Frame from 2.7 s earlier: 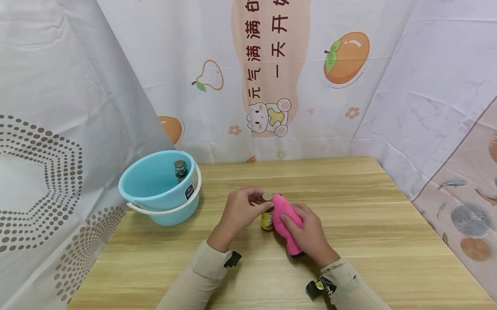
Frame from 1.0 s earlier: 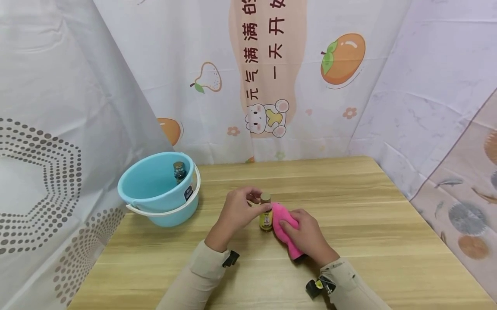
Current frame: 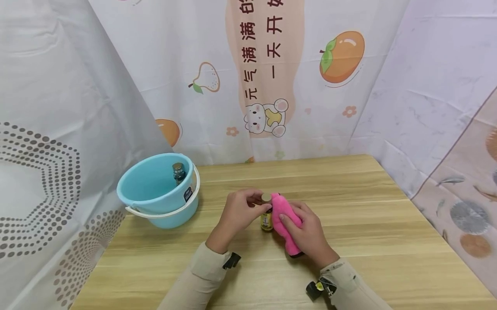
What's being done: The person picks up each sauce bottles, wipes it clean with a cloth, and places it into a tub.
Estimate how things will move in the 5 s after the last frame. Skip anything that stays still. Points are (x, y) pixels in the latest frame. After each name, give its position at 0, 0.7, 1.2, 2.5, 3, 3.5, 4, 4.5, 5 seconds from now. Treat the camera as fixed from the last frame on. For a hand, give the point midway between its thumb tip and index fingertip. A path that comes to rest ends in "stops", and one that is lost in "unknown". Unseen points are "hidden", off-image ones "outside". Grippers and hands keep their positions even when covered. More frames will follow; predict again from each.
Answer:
small brown sauce bottle with yellow label: (266, 216) (265, 216) (264, 215) (265, 216) (264, 216) (264, 217) (263, 218) (243, 193) (206, 165)
pink cleaning cloth: (287, 223) (287, 230) (286, 231) (285, 227) (285, 230) stops
left hand: (267, 202) (266, 202) (265, 201) (266, 202) (267, 204) (267, 205) (266, 203) (242, 176) (202, 142)
right hand: (279, 213) (279, 221) (279, 222) (277, 217) (277, 222) stops

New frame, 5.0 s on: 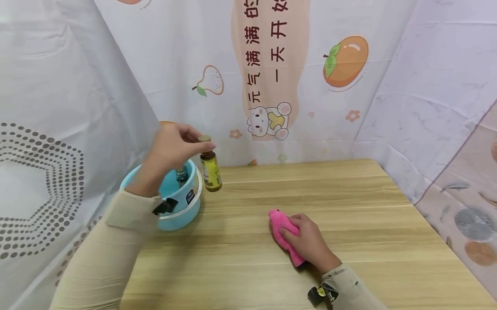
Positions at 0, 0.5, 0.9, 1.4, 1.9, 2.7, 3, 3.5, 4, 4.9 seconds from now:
small brown sauce bottle with yellow label: (210, 167) (184, 156) (173, 161) (169, 171) (168, 178) (169, 185) (169, 185) (165, 187) (165, 185) hidden
pink cleaning cloth: (286, 236) (286, 237) (285, 236) (286, 236) (287, 236) (286, 236) (289, 232) (304, 221) (309, 220) (318, 224)
left hand: (206, 144) (175, 133) (163, 137) (160, 149) (162, 162) (163, 174) (163, 175) (160, 173) (157, 170) (202, 143)
right hand: (282, 228) (281, 229) (282, 229) (282, 229) (282, 229) (281, 228) (284, 222) (302, 209) (310, 211) (306, 169)

